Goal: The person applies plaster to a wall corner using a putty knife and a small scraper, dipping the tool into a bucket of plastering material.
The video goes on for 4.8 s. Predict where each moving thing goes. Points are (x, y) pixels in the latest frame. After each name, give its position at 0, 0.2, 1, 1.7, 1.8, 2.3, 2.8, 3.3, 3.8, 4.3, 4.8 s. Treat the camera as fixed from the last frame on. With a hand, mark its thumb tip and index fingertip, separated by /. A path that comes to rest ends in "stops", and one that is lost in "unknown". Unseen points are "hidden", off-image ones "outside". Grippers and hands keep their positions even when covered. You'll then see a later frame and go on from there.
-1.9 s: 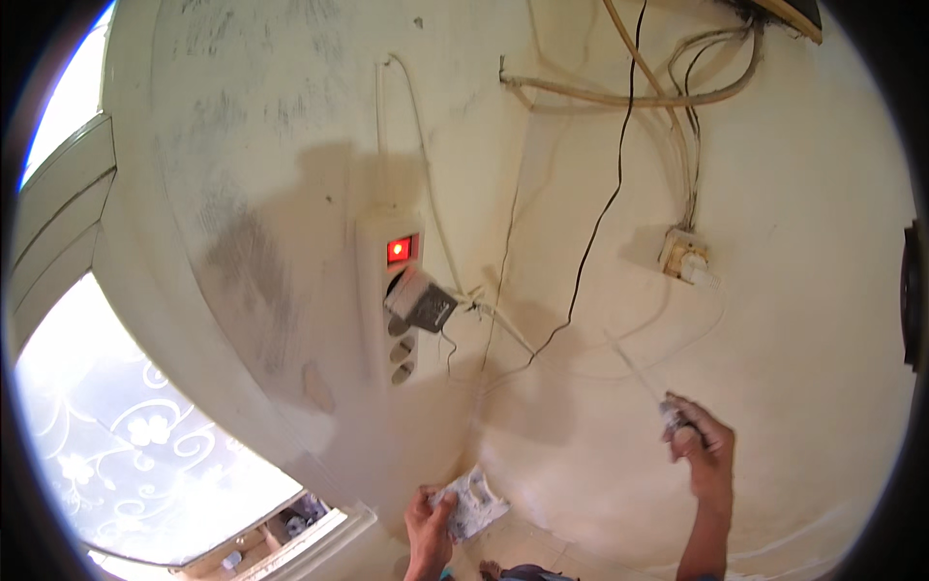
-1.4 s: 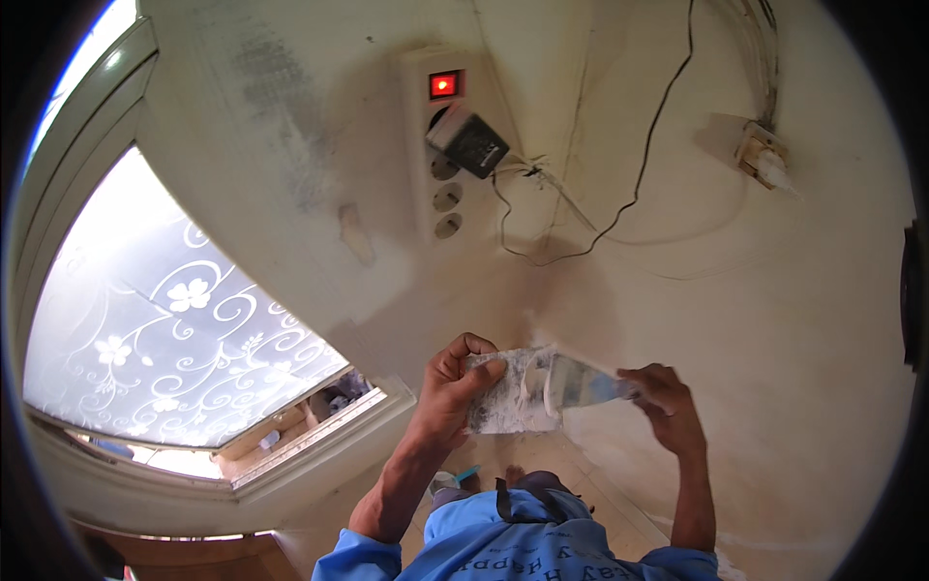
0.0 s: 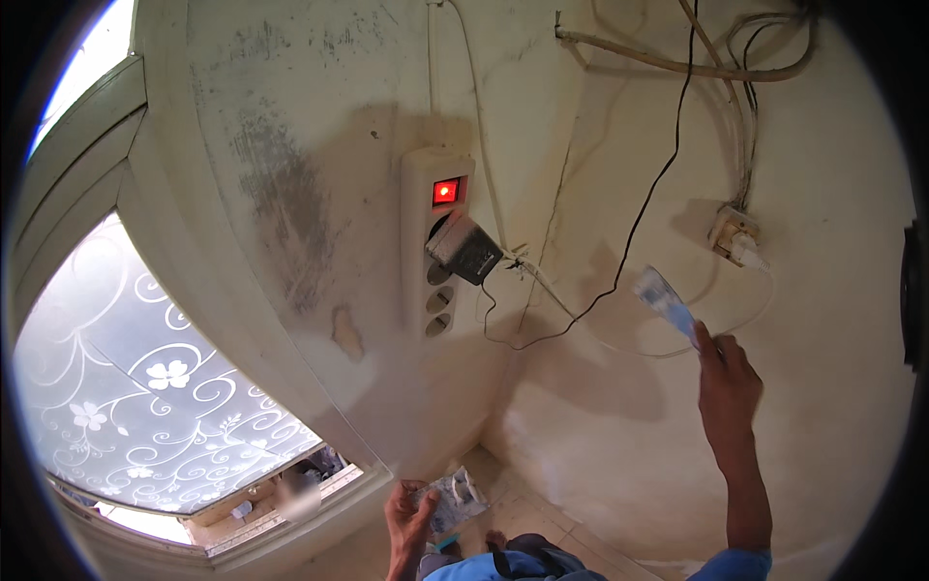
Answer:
putty knife with patterned handle: (681, 318) (637, 260) (609, 204) (605, 201) (609, 200) (627, 227) (652, 311) (588, 454) (611, 429) (658, 273) (612, 186)
small rectangular metal scraper: (454, 500) (454, 501) (442, 506) (447, 504) (445, 505) (437, 510) (450, 481) (476, 465) (466, 476) (460, 501) (447, 508)
left hand: (436, 494)/(427, 493) (442, 492)/(432, 491) (429, 498)/(420, 496) (431, 498)/(422, 496) (432, 499)/(423, 496) (423, 502)/(415, 500) (431, 475)/(424, 474) (460, 449)/(457, 447) (444, 472)/(434, 465) (440, 495)/(434, 493) (428, 501)/(422, 499)
right hand: (710, 359)/(703, 324) (670, 301)/(658, 267) (645, 233)/(631, 203) (643, 232)/(629, 203) (645, 226)/(630, 199) (656, 258)/(648, 228) (670, 350)/(665, 318) (635, 458)/(613, 449) (658, 443)/(640, 424) (685, 317)/(679, 283) (649, 216)/(635, 186)

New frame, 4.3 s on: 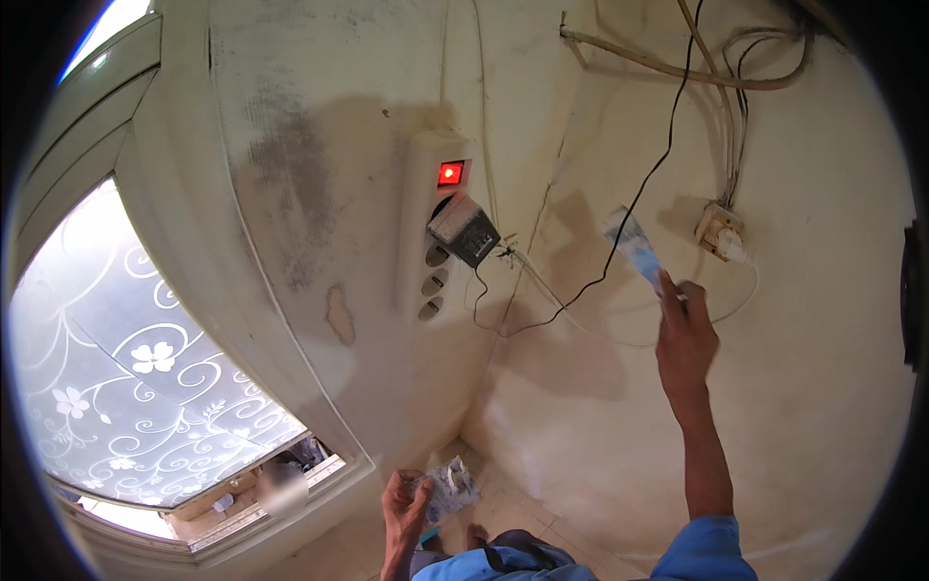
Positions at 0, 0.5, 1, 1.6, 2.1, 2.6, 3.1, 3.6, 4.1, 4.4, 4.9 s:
putty knife with patterned handle: (646, 264) (603, 180) (605, 174) (609, 176) (617, 171) (584, 182) (565, 229) (594, 185) (567, 248) (621, 251) (661, 336)
small rectangular metal scraper: (449, 489) (435, 497) (433, 493) (424, 494) (423, 494) (416, 500) (420, 500) (424, 499) (426, 501) (441, 484) (475, 425)
left hand: (428, 484)/(422, 482) (416, 490)/(409, 489) (416, 485)/(409, 482) (406, 486)/(398, 483) (408, 487)/(400, 484) (398, 495)/(392, 494) (403, 493)/(396, 492) (407, 491)/(399, 491) (409, 494)/(402, 491) (424, 478)/(416, 477) (457, 416)/(453, 414)
right hand: (671, 308)/(666, 274) (637, 210)/(626, 181) (634, 202)/(627, 178) (622, 216)/(624, 186) (629, 215)/(631, 184) (579, 201)/(581, 199) (560, 245)/(561, 250) (590, 199)/(589, 202) (567, 262)/(572, 265) (624, 277)/(621, 270) (662, 362)/(657, 352)

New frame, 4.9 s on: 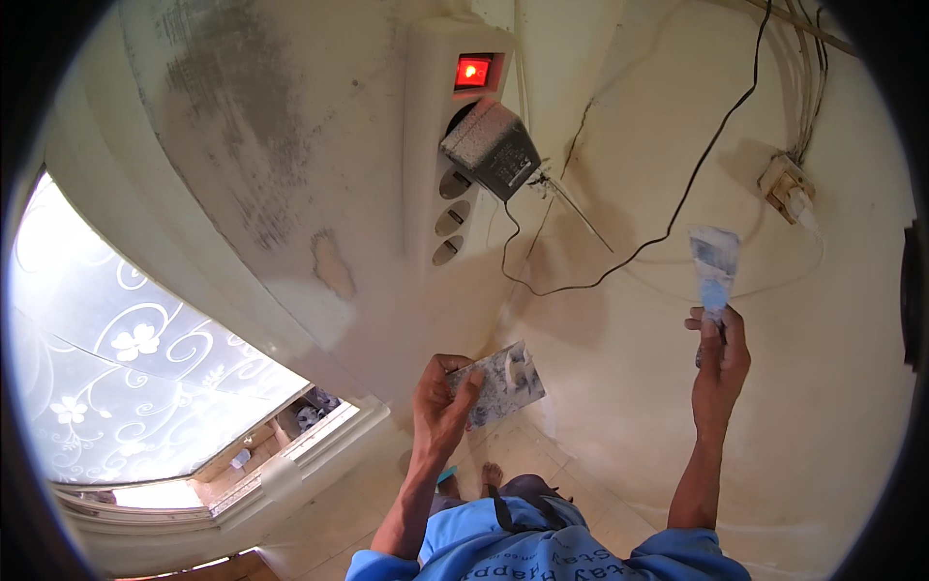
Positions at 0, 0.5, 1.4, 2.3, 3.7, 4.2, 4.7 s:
putty knife with patterned handle: (713, 295) (581, 395) (725, 313) (614, 154) (636, 139) (640, 144) (647, 155)
small rectangular metal scraper: (498, 383) (514, 382) (460, 420) (443, 450) (428, 453) (416, 452) (419, 454)
left hand: (478, 374)/(472, 369) (493, 392)/(484, 382) (439, 424)/(432, 418) (424, 449)/(420, 446) (408, 453)/(405, 453) (397, 452)/(395, 453) (400, 455)/(397, 455)
right hand: (712, 326)/(706, 312) (614, 406)/(623, 400) (735, 341)/(745, 302) (648, 180)/(629, 145) (663, 169)/(651, 130) (667, 177)/(658, 137) (671, 185)/(662, 149)

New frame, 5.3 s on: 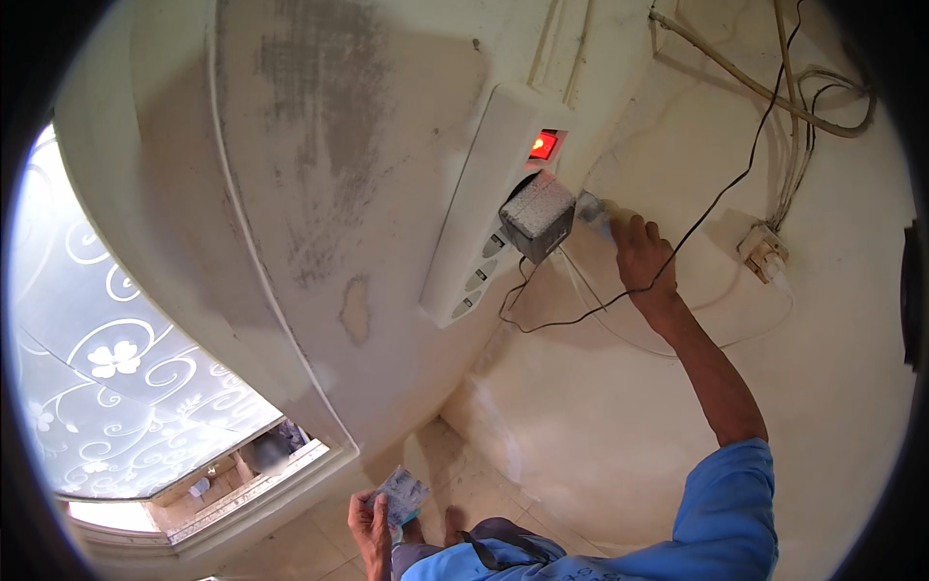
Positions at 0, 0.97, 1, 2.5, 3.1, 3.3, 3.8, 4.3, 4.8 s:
putty knife with patterned handle: (604, 222) (631, 251) (630, 254) (633, 204) (626, 204) (616, 215) (593, 266) (617, 239) (600, 255)
left hand: (382, 497)/(379, 498) (389, 490)/(384, 490) (390, 490)/(386, 489) (389, 493)/(385, 493) (391, 493)/(386, 494) (387, 496)/(384, 496) (386, 494)/(383, 495) (388, 491)/(384, 491) (398, 486)/(395, 488)
right hand: (632, 252)/(623, 225) (642, 264)/(644, 238) (642, 266)/(644, 239) (640, 210)/(636, 211) (632, 199)/(627, 209) (622, 210)/(623, 223) (599, 261)/(602, 267) (621, 232)/(627, 240) (612, 257)/(619, 254)

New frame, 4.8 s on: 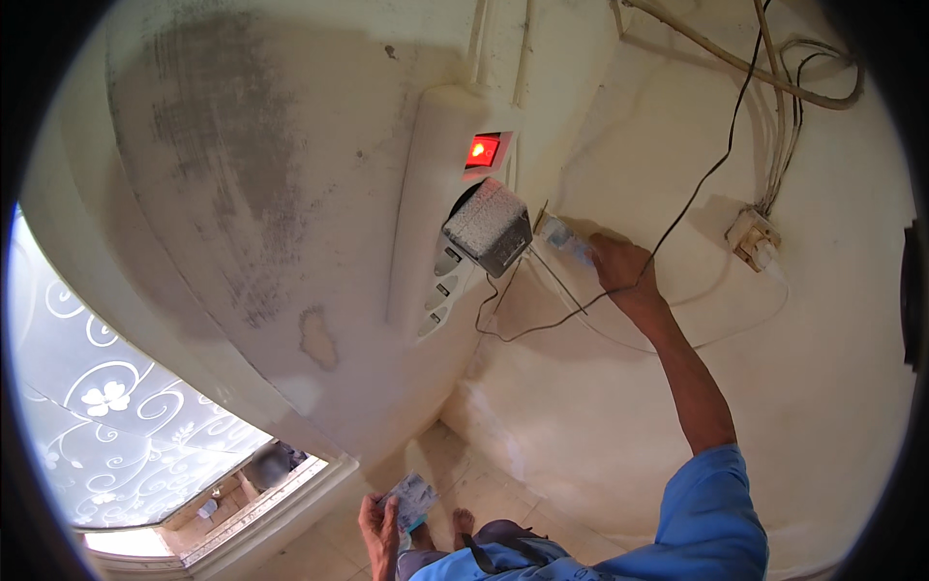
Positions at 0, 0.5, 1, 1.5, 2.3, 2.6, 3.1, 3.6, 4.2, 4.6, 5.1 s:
putty knife with patterned handle: (579, 251) (577, 236) (594, 247) (595, 259) (604, 235) (592, 226) (607, 237) (615, 204) (633, 189) (644, 166) (653, 180)
small rectangular metal scraper: (411, 500) (414, 503) (433, 491) (423, 500) (416, 501) (417, 499) (411, 503) stops
left hand: (393, 498)/(390, 500) (398, 503)/(394, 503) (416, 489)/(412, 489) (406, 499)/(402, 500) (397, 498)/(393, 499) stops
right hand: (591, 253)/(599, 249) (595, 242)/(597, 239) (600, 252)/(605, 248) (597, 257)/(607, 258) (608, 231)/(617, 239) (601, 226)/(611, 230) (607, 231)/(621, 235) (620, 194)/(633, 202) (634, 179)/(650, 186) (641, 150)/(659, 157) (652, 168)/(667, 174)

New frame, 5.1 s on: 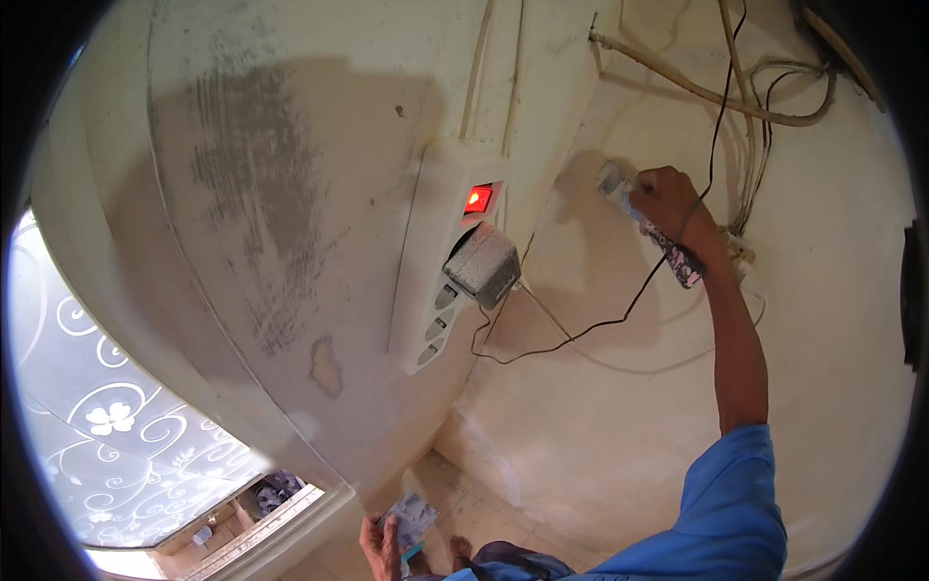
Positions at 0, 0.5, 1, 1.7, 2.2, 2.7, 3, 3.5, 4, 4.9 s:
putty knife with patterned handle: (633, 208) (650, 248) (616, 456) (585, 478) (558, 509) (566, 503) (619, 462) (617, 302) (563, 264) (562, 266)
small rectangular metal scraper: (409, 520) (418, 521) (493, 498) (492, 498) (493, 485) (492, 475) (436, 507) (422, 533) (410, 542) (405, 542)
left hand: (393, 518)/(389, 518) (401, 518)/(397, 518) (471, 487)/(467, 485) (468, 492)/(460, 488) (476, 498)/(466, 494) (471, 494)/(474, 493) (423, 526)/(418, 520) (411, 547)/(404, 543) (402, 553)/(395, 550) (398, 552)/(392, 551)
right hand: (632, 196)/(646, 200) (651, 236)/(662, 242) (620, 450)/(613, 449) (587, 497)/(577, 494) (564, 513)/(560, 525) (571, 505)/(562, 518) (637, 467)/(605, 472) (627, 322)/(623, 290) (586, 281)/(570, 257) (583, 286)/(566, 262)

